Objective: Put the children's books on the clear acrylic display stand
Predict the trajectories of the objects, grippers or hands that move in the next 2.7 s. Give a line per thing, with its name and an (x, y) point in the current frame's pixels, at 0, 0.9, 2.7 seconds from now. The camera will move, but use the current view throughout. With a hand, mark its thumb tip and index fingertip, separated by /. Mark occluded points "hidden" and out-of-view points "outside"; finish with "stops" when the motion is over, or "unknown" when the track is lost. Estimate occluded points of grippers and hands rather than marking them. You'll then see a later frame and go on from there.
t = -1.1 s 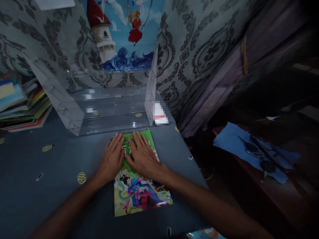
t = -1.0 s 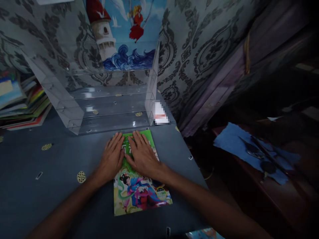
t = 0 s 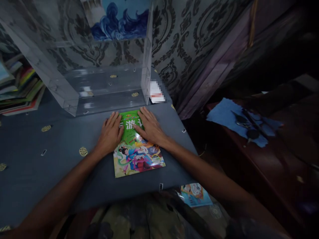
left hand: (123, 126)/(122, 117) (136, 148)/(134, 134) (116, 123)/(120, 125)
right hand: (132, 124)/(136, 112) (139, 156)/(140, 135) (146, 136)/(150, 121)

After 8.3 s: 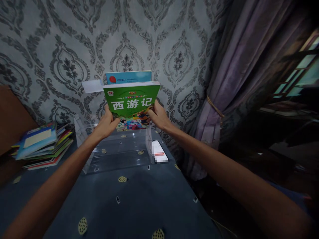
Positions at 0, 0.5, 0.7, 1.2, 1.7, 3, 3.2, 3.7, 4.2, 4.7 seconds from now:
green Journey to the West book: (133, 110) (130, 115) (131, 115) stops
left hand: (118, 119)/(115, 108) (116, 116)/(114, 113) (117, 117)/(115, 114) (117, 116)/(116, 114) (116, 116)/(116, 114) (117, 119)/(113, 111) (117, 119)/(113, 110) (117, 122)/(113, 112) (81, 139)/(82, 130) (52, 147)/(41, 139)
right hand: (146, 110)/(143, 102) (147, 112)/(146, 110) (147, 113)/(145, 112) (148, 113)/(145, 114) (146, 110)/(145, 108) (147, 111)/(145, 108) (147, 111)/(146, 108) (148, 115)/(148, 110) (149, 142)/(150, 136) (139, 184)/(136, 181)

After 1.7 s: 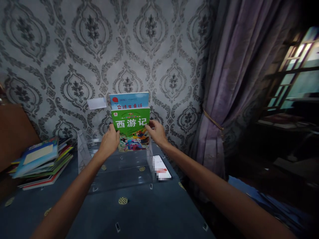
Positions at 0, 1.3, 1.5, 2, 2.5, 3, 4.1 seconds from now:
blue book with cream text panel: (38, 156) (38, 156) (38, 156) (38, 155) (38, 155) (38, 155) (35, 164)
left hand: (117, 131)/(117, 129) (118, 134)/(115, 126) (118, 134)/(115, 126) (118, 137)/(115, 128) (82, 154)/(84, 145) (51, 163)/(42, 155) (35, 182)/(41, 167)
right hand: (145, 125)/(144, 123) (147, 127)/(145, 123) (146, 127)/(146, 123) (148, 130)/(148, 125) (150, 157)/(151, 151) (141, 207)/(137, 203) (140, 209)/(137, 208)

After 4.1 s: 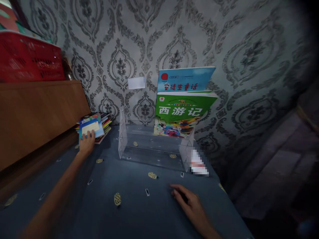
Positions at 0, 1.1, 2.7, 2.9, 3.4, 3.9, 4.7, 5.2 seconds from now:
blue book with cream text panel: (91, 127) (93, 165) (108, 195) (119, 211) (145, 218) (167, 223) (169, 215) (168, 216)
left hand: (91, 140)/(93, 131) (92, 157)/(90, 155) (102, 171)/(100, 168) (113, 179)/(112, 171) (136, 184)/(136, 175) (160, 183)/(161, 176) (159, 184)/(163, 178) (152, 184)/(152, 176)

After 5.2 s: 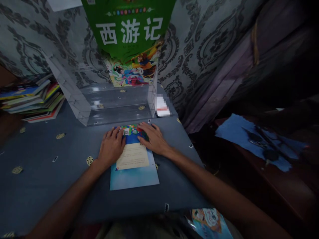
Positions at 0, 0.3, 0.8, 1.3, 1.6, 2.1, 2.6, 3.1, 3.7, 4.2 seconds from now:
blue book with cream text panel: (133, 157) (130, 156) (127, 153) (126, 153) (127, 155) (128, 154) (126, 157) (122, 155) stops
left hand: (123, 137)/(124, 130) (124, 136)/(124, 128) (140, 161)/(143, 148) (152, 173)/(147, 153) (129, 167)/(133, 154) (119, 166)/(125, 155) (124, 147)/(125, 143) (149, 145)/(144, 139) (147, 143)/(147, 133) (148, 146)/(147, 139)
right hand: (139, 136)/(136, 126) (141, 131)/(138, 124) (143, 131)/(139, 128) (143, 134)/(139, 129) (137, 145)/(133, 140) (135, 152)/(130, 143) (154, 125)/(148, 124) (160, 120)/(154, 122) (158, 122)/(152, 126) (159, 121)/(154, 126)

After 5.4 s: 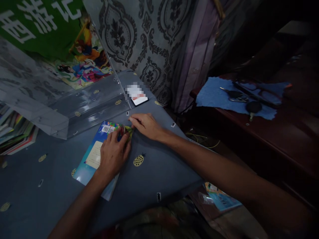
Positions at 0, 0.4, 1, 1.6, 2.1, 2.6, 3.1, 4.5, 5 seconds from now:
blue book with cream text panel: (102, 157) (102, 157) (102, 158) (102, 157) (102, 158) (103, 158) (108, 161) (104, 162) (116, 170)
left hand: (128, 140)/(129, 135) (125, 138)/(128, 129) (122, 137)/(119, 122) (125, 138)/(123, 126) (130, 140)/(129, 132) (118, 139)/(118, 131) (101, 136)/(101, 133) (115, 170)/(114, 156) (81, 182)/(87, 167)
right hand: (130, 118)/(131, 126) (131, 119)/(134, 128) (131, 119)/(135, 128) (131, 119)/(135, 128) (130, 118)/(132, 127) (128, 131)/(130, 133) (127, 135)/(129, 135) (125, 148)/(126, 134) (128, 147)/(124, 136)

